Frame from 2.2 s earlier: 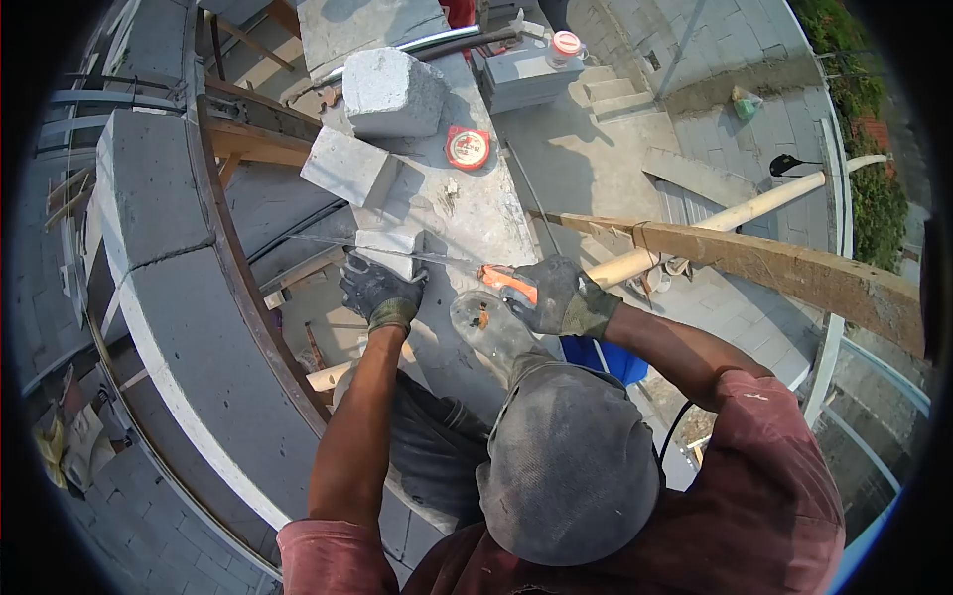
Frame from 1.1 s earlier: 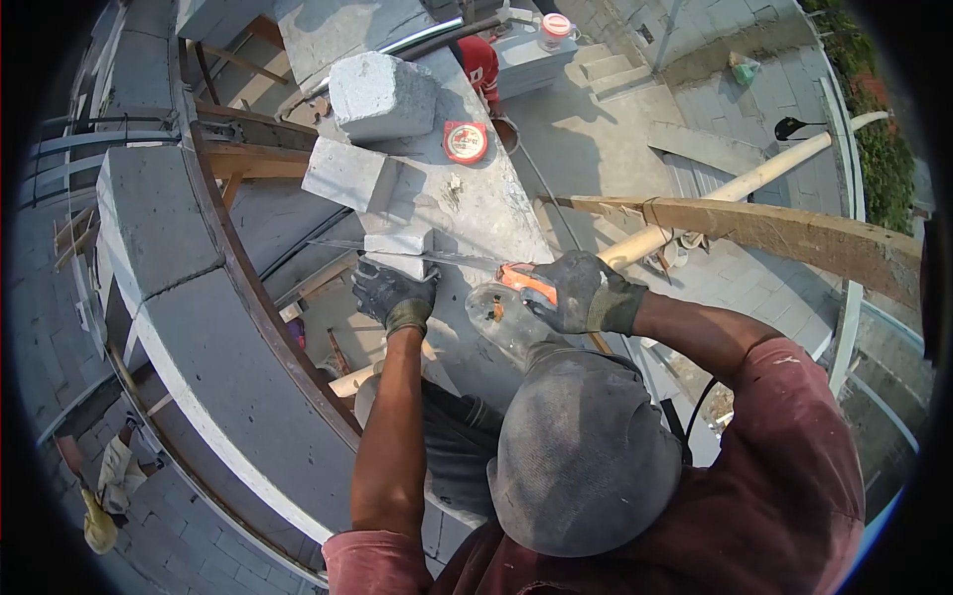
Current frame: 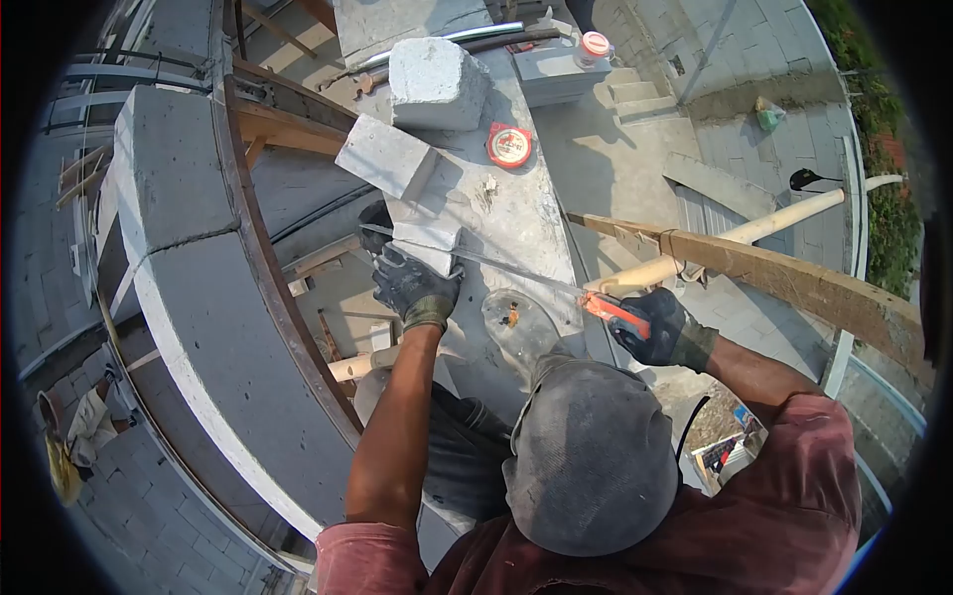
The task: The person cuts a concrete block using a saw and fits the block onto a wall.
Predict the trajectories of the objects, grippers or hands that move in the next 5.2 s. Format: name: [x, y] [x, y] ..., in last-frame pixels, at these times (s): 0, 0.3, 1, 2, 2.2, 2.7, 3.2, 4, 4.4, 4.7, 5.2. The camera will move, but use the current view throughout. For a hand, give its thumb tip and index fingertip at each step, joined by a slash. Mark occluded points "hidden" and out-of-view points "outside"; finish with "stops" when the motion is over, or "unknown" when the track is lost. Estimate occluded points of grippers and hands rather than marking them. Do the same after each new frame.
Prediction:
hand saw with orange handle: [514, 271] [478, 260] [518, 278] [512, 279] [456, 259] [469, 256] [466, 254] [517, 267] [481, 256] [468, 254] [459, 260]
right hand: [608, 323]/[599, 301] [570, 310]/[565, 292] [603, 328]/[609, 320] [596, 324]/[605, 323] [537, 295]/[541, 290] [557, 310]/[549, 287] [543, 295]/[535, 275] [602, 316]/[598, 301] [571, 301]/[566, 288] [550, 293]/[537, 272] [543, 305]/[545, 297]

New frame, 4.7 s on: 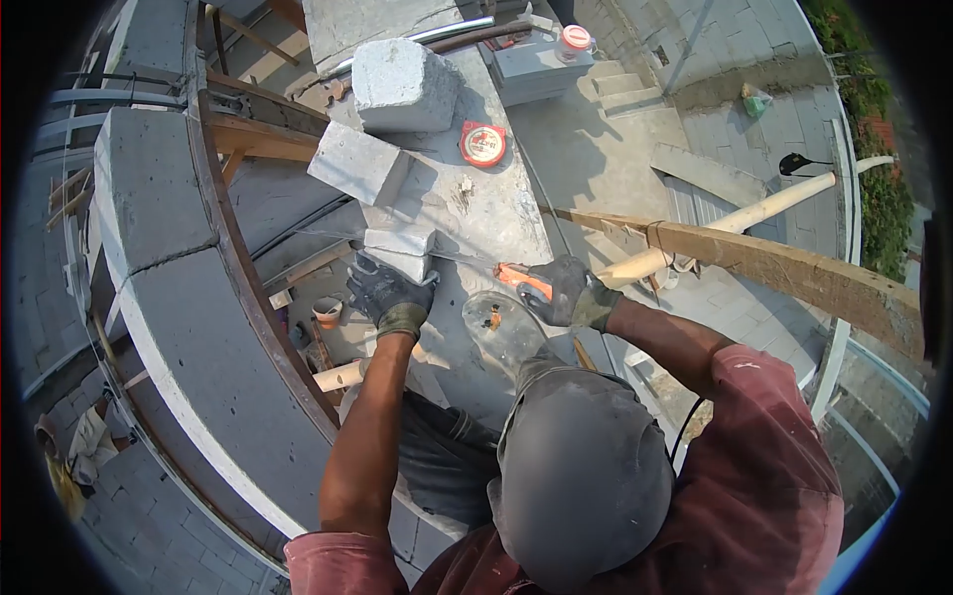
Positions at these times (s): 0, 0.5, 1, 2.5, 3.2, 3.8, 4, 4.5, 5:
hand saw with orange handle: [441, 259] [428, 268] [437, 284] [394, 267] [428, 266] [274, 525] stops
small light gray concrete block: [398, 254] [390, 257] [386, 256] [375, 280] [351, 358] [289, 447] [261, 456] [220, 462] [206, 429]
left hand: [439, 277]/[359, 258] [420, 278]/[352, 250] [410, 281]/[348, 249] [399, 306]/[357, 257] [398, 376]/[309, 330] [321, 468]/[213, 434] [301, 462]/[185, 440] [225, 518]/[209, 456] [241, 451]/[219, 433]
right hand: [530, 295]/[514, 274] [521, 308]/[523, 299] [540, 319]/[550, 315] [481, 298]/[477, 287] [534, 207]/[546, 204] [364, 423]/[250, 389] [339, 446]/[210, 422] [290, 434]/[187, 373] [269, 429]/[165, 372]

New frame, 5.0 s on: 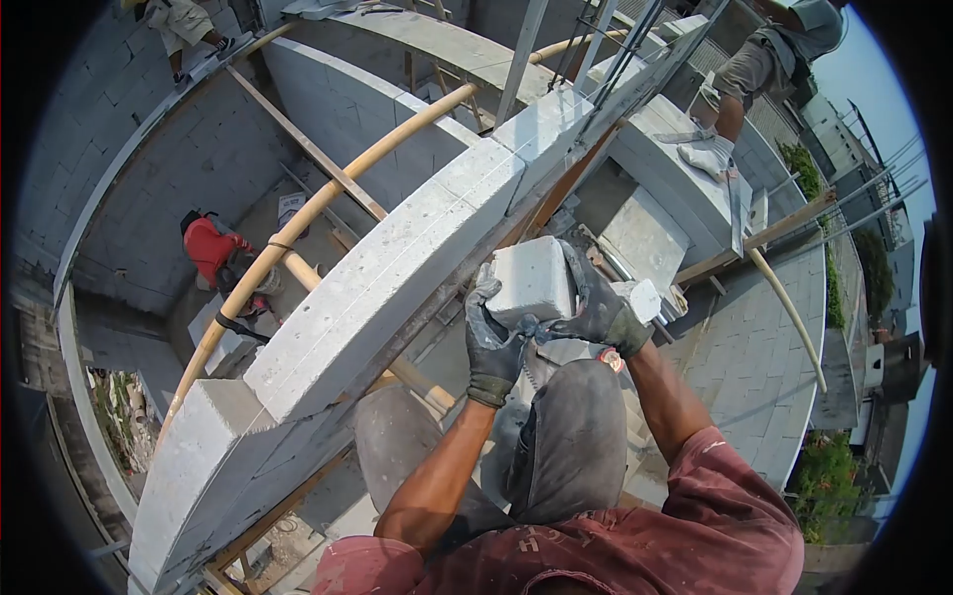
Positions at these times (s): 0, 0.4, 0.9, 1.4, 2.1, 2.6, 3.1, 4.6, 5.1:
small light gray concrete block: [532, 283] [529, 283] [511, 279] [533, 262] [423, 152] [464, 167] [459, 167] stops
left hand: [534, 316]/[498, 283] [508, 324]/[473, 280] [484, 266]/[497, 254] [453, 224]/[527, 224] [411, 155]/[371, 134] [450, 210]/[414, 135] [474, 318]/[437, 272] [481, 222]/[419, 160] [476, 225]/[401, 164]
right hand: [549, 333]/[559, 248] [544, 336]/[551, 240] [547, 297]/[553, 261] [635, 223]/[616, 219] [538, 201]/[528, 205] [571, 199]/[564, 200] [554, 188]/[544, 186] [547, 187]/[534, 192] [536, 185]/[520, 191]

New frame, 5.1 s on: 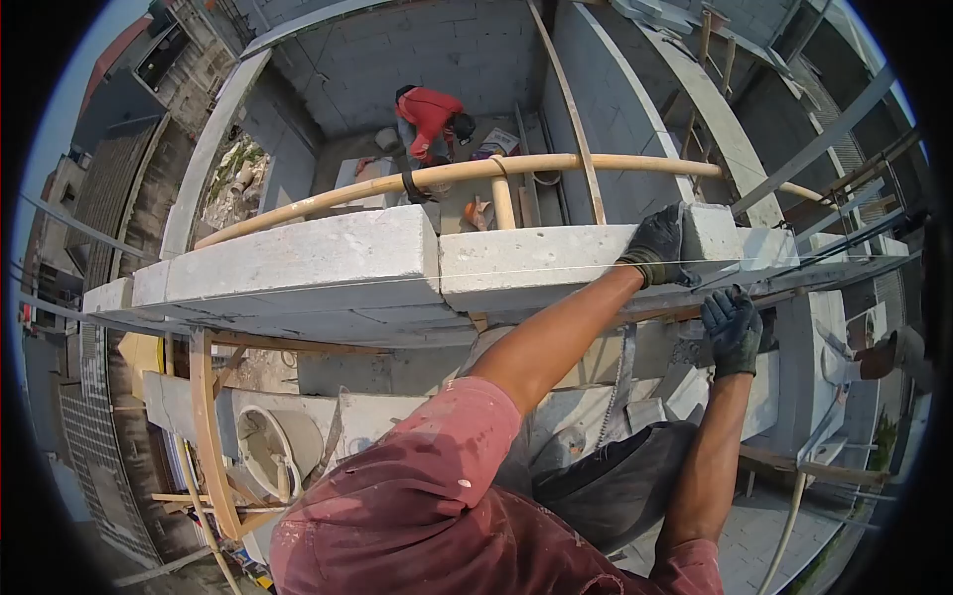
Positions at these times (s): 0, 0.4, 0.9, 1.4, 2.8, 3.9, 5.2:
small light gray concrete block: [710, 238] [709, 238] [704, 240] [548, 240] [489, 245] [684, 247] [701, 235]
left hand: [693, 284]/[679, 201] [693, 283]/[680, 201] [687, 283]/[676, 210] [547, 293]/[515, 216] [478, 366]/[474, 340] [663, 287]/[669, 205] [687, 280]/[682, 214]
right hand: [745, 291]/[731, 286] [739, 290]/[726, 284] [736, 290]/[726, 287] [633, 293]/[637, 280] [495, 293]/[523, 205] [732, 275]/[708, 293] [755, 321]/[749, 335]

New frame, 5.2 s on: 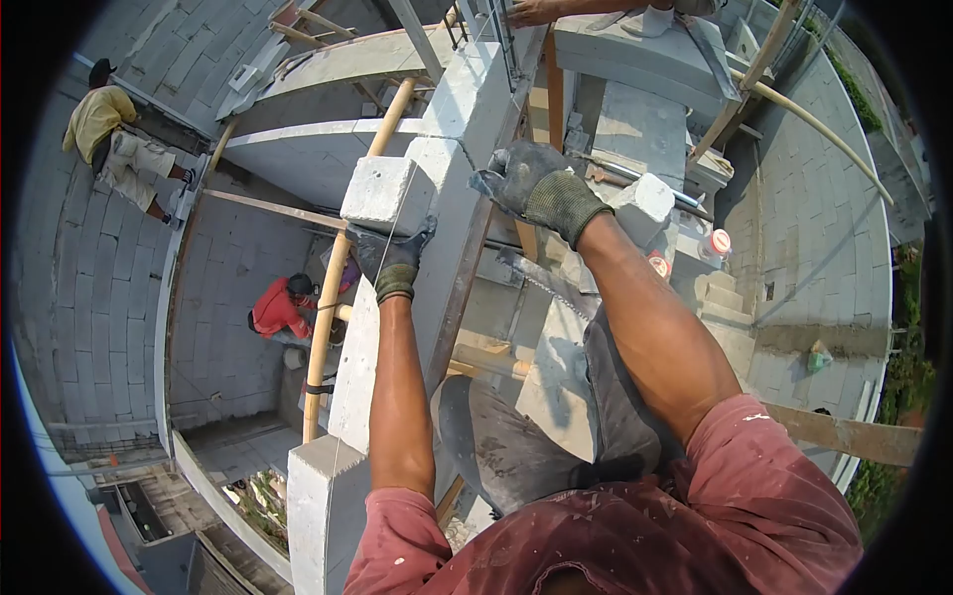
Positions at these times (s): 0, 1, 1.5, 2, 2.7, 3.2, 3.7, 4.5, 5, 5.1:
left hand: [434, 223]/[367, 206] [438, 227]/[368, 204] [432, 227]/[369, 210] [436, 235]/[352, 220] [429, 231]/[360, 219] [433, 236]/[353, 220] [432, 226]/[367, 207] [430, 242]/[406, 240] [434, 233]/[376, 212] [436, 226]/[374, 200]
right hand: [476, 179]/[500, 183] [476, 181]/[494, 174] [458, 185]/[486, 183] [463, 190]/[480, 183] [460, 191]/[478, 189] [492, 126]/[483, 127] [482, 123]/[472, 123] [509, 113]/[505, 112] [512, 98]/[506, 94] [516, 94]/[511, 91]

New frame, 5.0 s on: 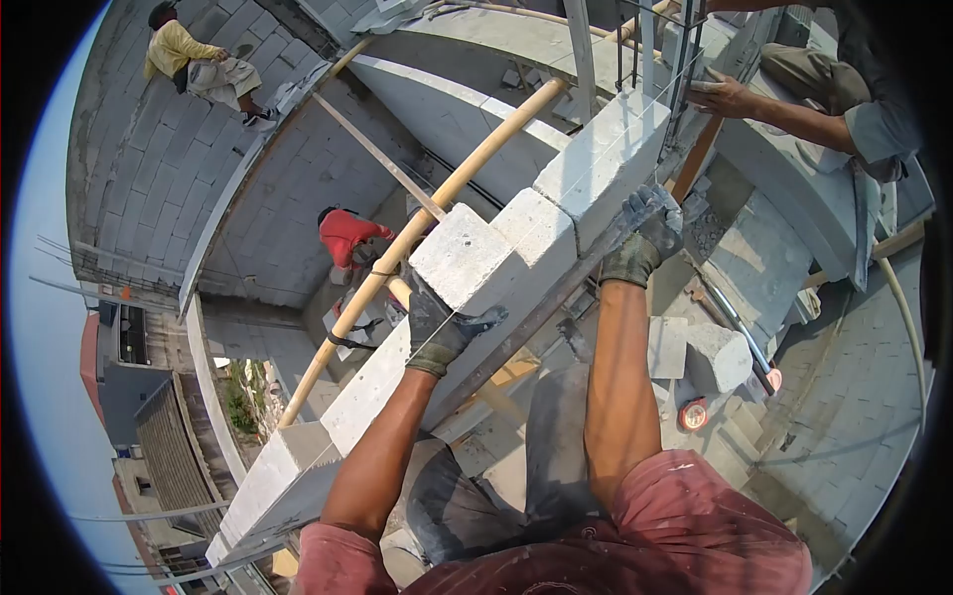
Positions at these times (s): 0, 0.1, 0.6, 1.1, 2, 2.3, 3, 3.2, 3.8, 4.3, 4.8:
small light gray concrete block: [466, 260] [463, 261] [455, 267] [455, 267] [434, 292] [418, 298] [398, 455] [416, 456] [426, 477] [443, 474] [452, 490]
left hand: [499, 315]/[449, 261] [503, 316]/[450, 254] [482, 332]/[405, 273] [470, 324]/[419, 268] [458, 326]/[402, 280] [435, 309]/[372, 289] [341, 406]/[420, 405] [355, 420]/[436, 421] [402, 480]/[427, 448] [393, 458]/[427, 433] [397, 468]/[444, 446]
right hand: [656, 196]/[652, 183] [663, 195]/[659, 184] [560, 286]/[591, 255] [478, 314]/[529, 252] [473, 374]/[468, 336] [504, 372]/[495, 346] [492, 447]/[499, 386] [441, 466]/[442, 405] [431, 501]/[468, 438] [587, 487]/[596, 450] [602, 459]/[608, 446]

